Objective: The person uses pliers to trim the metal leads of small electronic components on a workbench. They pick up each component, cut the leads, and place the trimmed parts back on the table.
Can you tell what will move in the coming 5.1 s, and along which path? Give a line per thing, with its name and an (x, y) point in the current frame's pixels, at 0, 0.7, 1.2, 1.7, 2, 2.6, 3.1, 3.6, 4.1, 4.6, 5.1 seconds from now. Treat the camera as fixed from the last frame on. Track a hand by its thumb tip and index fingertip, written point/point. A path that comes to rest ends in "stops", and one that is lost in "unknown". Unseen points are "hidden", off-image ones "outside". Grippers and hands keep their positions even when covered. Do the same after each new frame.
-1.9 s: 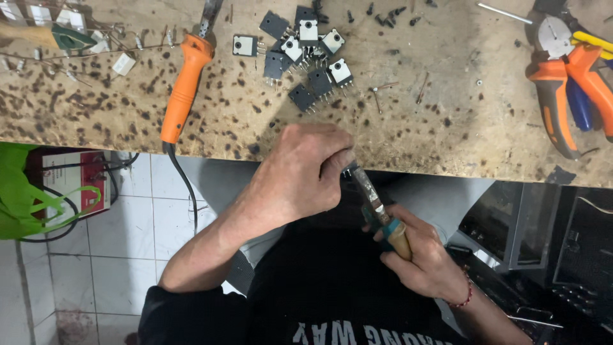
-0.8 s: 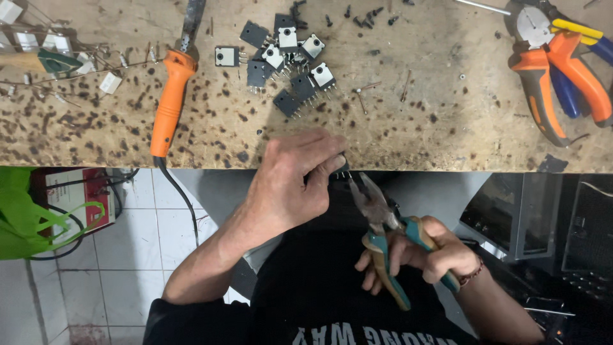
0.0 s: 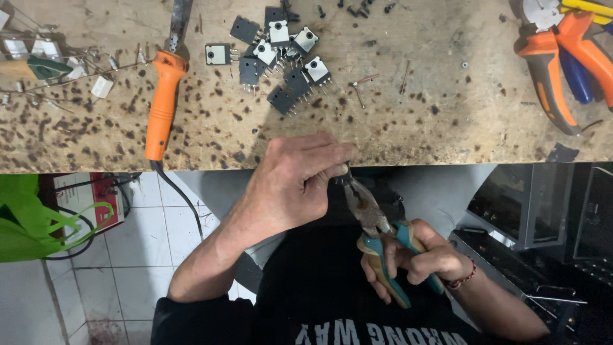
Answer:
teal and tan handled pliers: (377, 226) (371, 227) (379, 223) (381, 216) (379, 214) (376, 207) (370, 208) (368, 214) (373, 209) (374, 206) (374, 215)
black power transistor: (343, 173) (341, 169) (344, 170) (343, 162) (342, 161) (339, 158) (338, 160) (341, 163) (338, 161) (341, 160) (345, 145)
left hand: (326, 161)/(357, 153) (333, 156)/(353, 154) (337, 156)/(347, 168) (341, 150)/(353, 147) (342, 147)/(356, 136) (332, 146)/(343, 140) (335, 147)/(330, 160) (335, 148)/(327, 173) (333, 147)/(341, 149) (329, 146)/(330, 166) (342, 138)/(349, 128)
right hand: (406, 279)/(395, 271) (388, 283)/(382, 278) (412, 290)/(384, 281) (412, 281)/(381, 261) (402, 273)/(388, 257) (394, 262)/(369, 236) (386, 255)/(373, 244) (380, 246)/(375, 245) (387, 247)/(379, 238) (383, 236)/(380, 238) (410, 279)/(381, 263)

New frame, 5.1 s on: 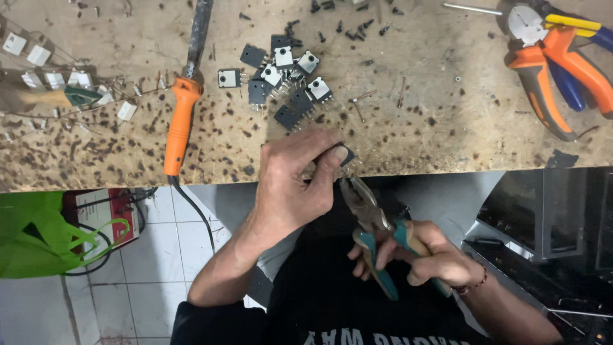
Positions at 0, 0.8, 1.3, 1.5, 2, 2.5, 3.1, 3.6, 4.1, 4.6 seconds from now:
teal and tan handled pliers: (376, 222) (379, 219) (371, 219) (369, 218) (366, 216) (379, 209) (376, 215) stops
left hand: (342, 150)/(348, 140) (345, 153)/(354, 146) (344, 155)/(352, 150) (342, 155)/(350, 152) (331, 152)/(346, 161) (333, 148)/(347, 142) (331, 154)/(353, 146) (331, 152)/(348, 157) (327, 156)/(352, 150) (341, 151)/(349, 141)
right hand: (413, 283)/(384, 269) (408, 270)/(392, 266) (396, 276)/(381, 272) (393, 277)/(382, 268) (391, 275)/(383, 266) (414, 274)/(380, 255) (415, 269)/(386, 268) (404, 273)/(385, 266) (412, 278)/(381, 269) (414, 277)/(385, 272)

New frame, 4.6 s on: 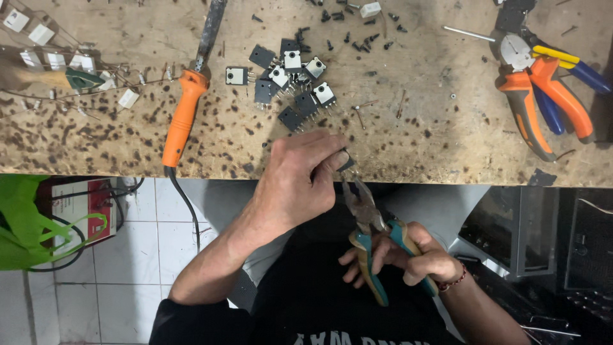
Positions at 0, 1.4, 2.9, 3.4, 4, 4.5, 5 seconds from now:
left hand: (343, 152)/(351, 143) (340, 157)/(345, 145) (329, 153)/(338, 137) (342, 154)/(348, 144) (344, 153)/(347, 141) (343, 153)/(349, 141) (327, 150)/(347, 146)
right hand: (405, 279)/(377, 274) (428, 270)/(389, 287) (381, 268)/(369, 248) (400, 270)/(379, 263) (400, 262)/(378, 258) (397, 265)/(374, 261) (405, 270)/(376, 266)

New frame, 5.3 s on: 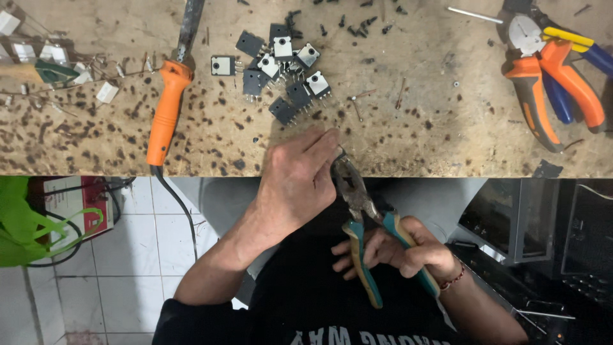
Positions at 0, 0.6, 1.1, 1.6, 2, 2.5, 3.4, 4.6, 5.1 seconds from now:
teal and tan handled pliers: (365, 209) (364, 203) (361, 204) (362, 221) (382, 223) (391, 235) (396, 237) (406, 209) (400, 212)
black power transistor: (338, 153) (342, 151) (341, 152) (334, 145) (304, 88) hidden hidden (301, 72) (301, 72)
black power transistor: hidden hidden hidden hidden hidden hidden outside (346, 150) (352, 154)
silver-backed power transistor: hidden hidden hidden hidden hidden hidden outside (416, 62) (416, 62)
left hand: (329, 145)/(338, 141) (331, 143)/(341, 143) (317, 150)/(340, 140) (325, 139)/(336, 133) (305, 80)/(321, 72) outside outside (359, 154)/(366, 130) (358, 160)/(361, 140)
right hand: (398, 268)/(366, 262) (400, 259)/(369, 259) (392, 259)/(363, 257) (400, 278)/(367, 268) (412, 287)/(385, 272) (427, 295)/(395, 276) (428, 302)/(402, 285) (419, 278)/(398, 258) (417, 280)/(390, 262)

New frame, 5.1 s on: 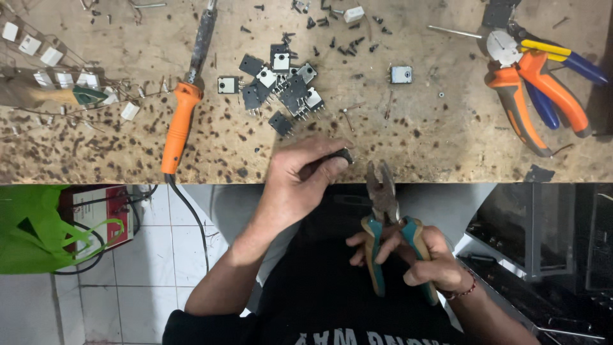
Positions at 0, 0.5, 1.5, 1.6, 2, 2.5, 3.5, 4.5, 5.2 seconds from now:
teal and tan handled pliers: (387, 211) (379, 219) (367, 219) (365, 220) (368, 225) (364, 220) (360, 232) (366, 233) (370, 225)
black power transistor: (341, 157) (337, 169) (332, 173) (330, 174) (322, 172) (328, 177) (333, 190) (327, 182) (332, 188)
left hand: (347, 163)/(349, 144) (306, 166)/(337, 169) (306, 173)/(333, 172) (307, 171)/(336, 166) (296, 169)/(319, 181) (299, 176)/(327, 173) (309, 176)/(313, 196) (305, 172)/(335, 176) (307, 181)/(311, 192)
right hand: (403, 274)/(378, 258) (390, 263)/(381, 240) (381, 255)/(375, 251) (380, 253)/(373, 249) (384, 266)/(363, 247) (378, 268)/(361, 253) (400, 281)/(373, 281) (382, 278)/(375, 270) (382, 272)/(367, 253)

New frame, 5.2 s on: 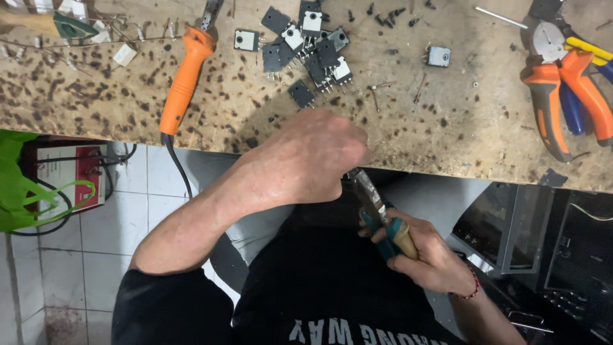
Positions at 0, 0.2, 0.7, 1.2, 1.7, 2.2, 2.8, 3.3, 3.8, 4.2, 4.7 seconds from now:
teal and tan handled pliers: (380, 214) (379, 213) (382, 214) (393, 208) (383, 211) (376, 211) (371, 209) (386, 212) (383, 206) (377, 208) (373, 207)
black power transistor: (351, 172) (350, 171) (357, 166) (348, 157) (351, 162) (349, 162) (351, 157) (363, 149) (364, 150) (360, 154) (357, 153)
left hand: (324, 160)/(328, 173) (320, 161)/(324, 174) (334, 164)/(372, 157) (319, 157)/(334, 162) (319, 163)/(331, 169) (319, 162)/(329, 167) (322, 162)/(337, 162) (330, 147)/(359, 155) (344, 142)/(384, 136) (324, 157)/(328, 160) (324, 153)/(338, 163)
right hand: (388, 262)/(374, 242) (387, 262)/(375, 245) (382, 254)/(378, 253) (400, 263)/(379, 237) (391, 256)/(380, 243) (387, 257)/(370, 233) (377, 248)/(370, 241) (416, 273)/(386, 266) (418, 273)/(377, 261) (407, 272)/(377, 260) (396, 270)/(372, 260)

